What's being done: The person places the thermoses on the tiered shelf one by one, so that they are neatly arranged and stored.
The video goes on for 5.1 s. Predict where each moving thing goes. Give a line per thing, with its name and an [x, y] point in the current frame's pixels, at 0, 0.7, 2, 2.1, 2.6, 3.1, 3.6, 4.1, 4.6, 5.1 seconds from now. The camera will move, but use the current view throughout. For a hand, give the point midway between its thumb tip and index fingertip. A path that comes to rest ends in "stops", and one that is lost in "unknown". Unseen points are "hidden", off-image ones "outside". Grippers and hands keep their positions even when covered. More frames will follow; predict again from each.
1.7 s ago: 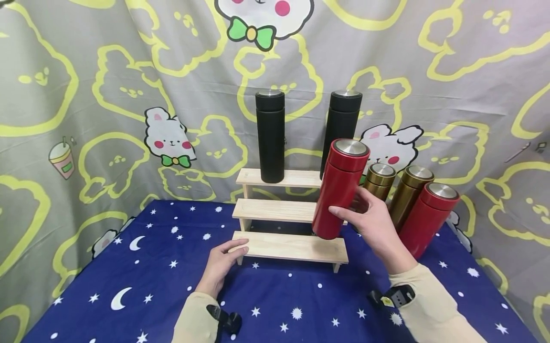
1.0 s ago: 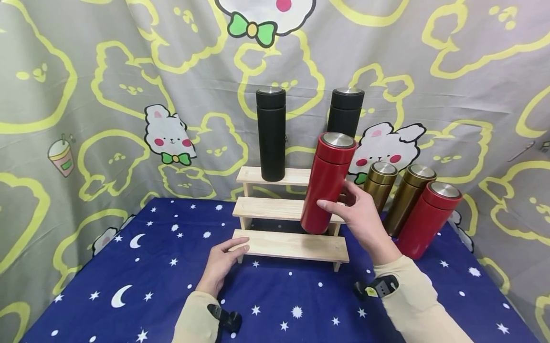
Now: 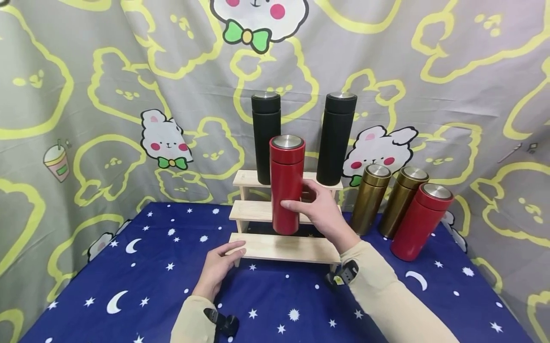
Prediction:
red thermos: [286, 186] [273, 181] [262, 176] stops
right hand: [288, 191] [275, 185] [263, 181] [264, 181] [283, 184] [305, 190] [318, 197] [338, 200] [354, 206] [368, 211]

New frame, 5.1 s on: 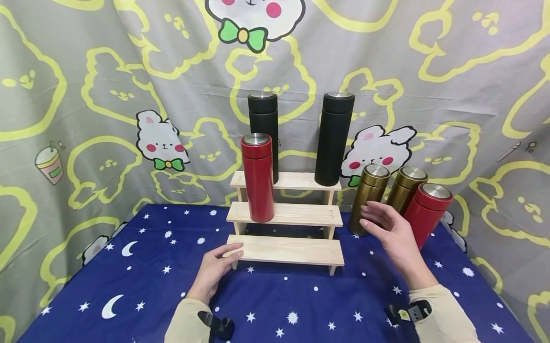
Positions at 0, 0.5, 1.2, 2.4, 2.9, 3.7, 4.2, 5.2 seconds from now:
right hand: [367, 211] [383, 218] [411, 228] [447, 233] [444, 229] [425, 220] stops

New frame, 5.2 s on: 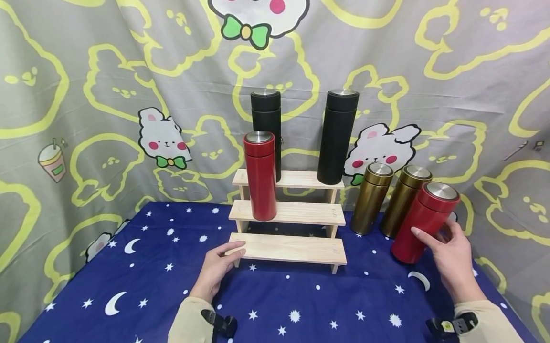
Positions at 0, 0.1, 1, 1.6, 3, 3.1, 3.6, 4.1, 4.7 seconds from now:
red thermos: [425, 223] [423, 223] [403, 217] [393, 206] [358, 183] [356, 183] [345, 177] [340, 175] [338, 177]
right hand: [429, 221] [429, 221] [409, 213] [398, 204] [364, 180] [361, 180] [351, 172] [346, 171] [343, 172]

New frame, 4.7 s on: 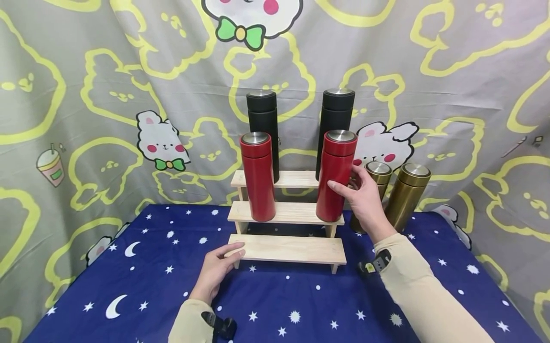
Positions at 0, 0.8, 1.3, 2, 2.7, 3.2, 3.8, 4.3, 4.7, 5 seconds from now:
right hand: [340, 172] [361, 184] [371, 195] [390, 202] [393, 204] [390, 203] [384, 199] [379, 197] stops

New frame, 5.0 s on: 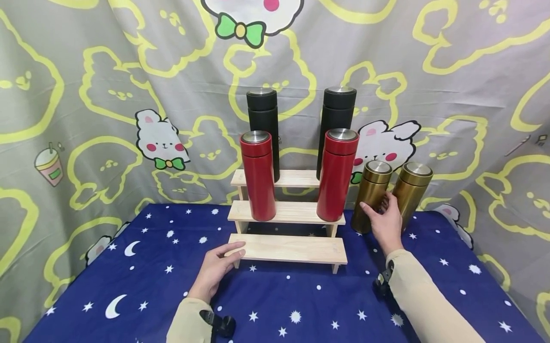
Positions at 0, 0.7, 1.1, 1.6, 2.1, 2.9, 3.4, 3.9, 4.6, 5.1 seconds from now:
gold thermos: [371, 197] [374, 204] [385, 212] [393, 210] [395, 214] [384, 219] [374, 221] [351, 218] [329, 219] [322, 217]
right hand: [377, 197] [382, 203] [392, 210] [401, 209] [401, 214] [389, 221] [378, 224] [356, 221] [334, 221] [328, 218]

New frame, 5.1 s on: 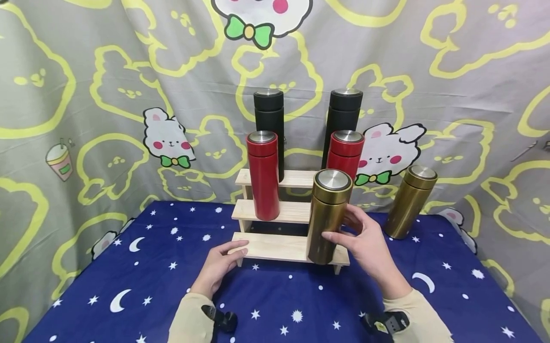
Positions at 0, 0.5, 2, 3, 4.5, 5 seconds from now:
gold thermos: [327, 217] [316, 218] [283, 217] [263, 216] stops
right hand: [332, 219] [319, 220] [287, 216] [266, 218] [286, 219] [302, 219]

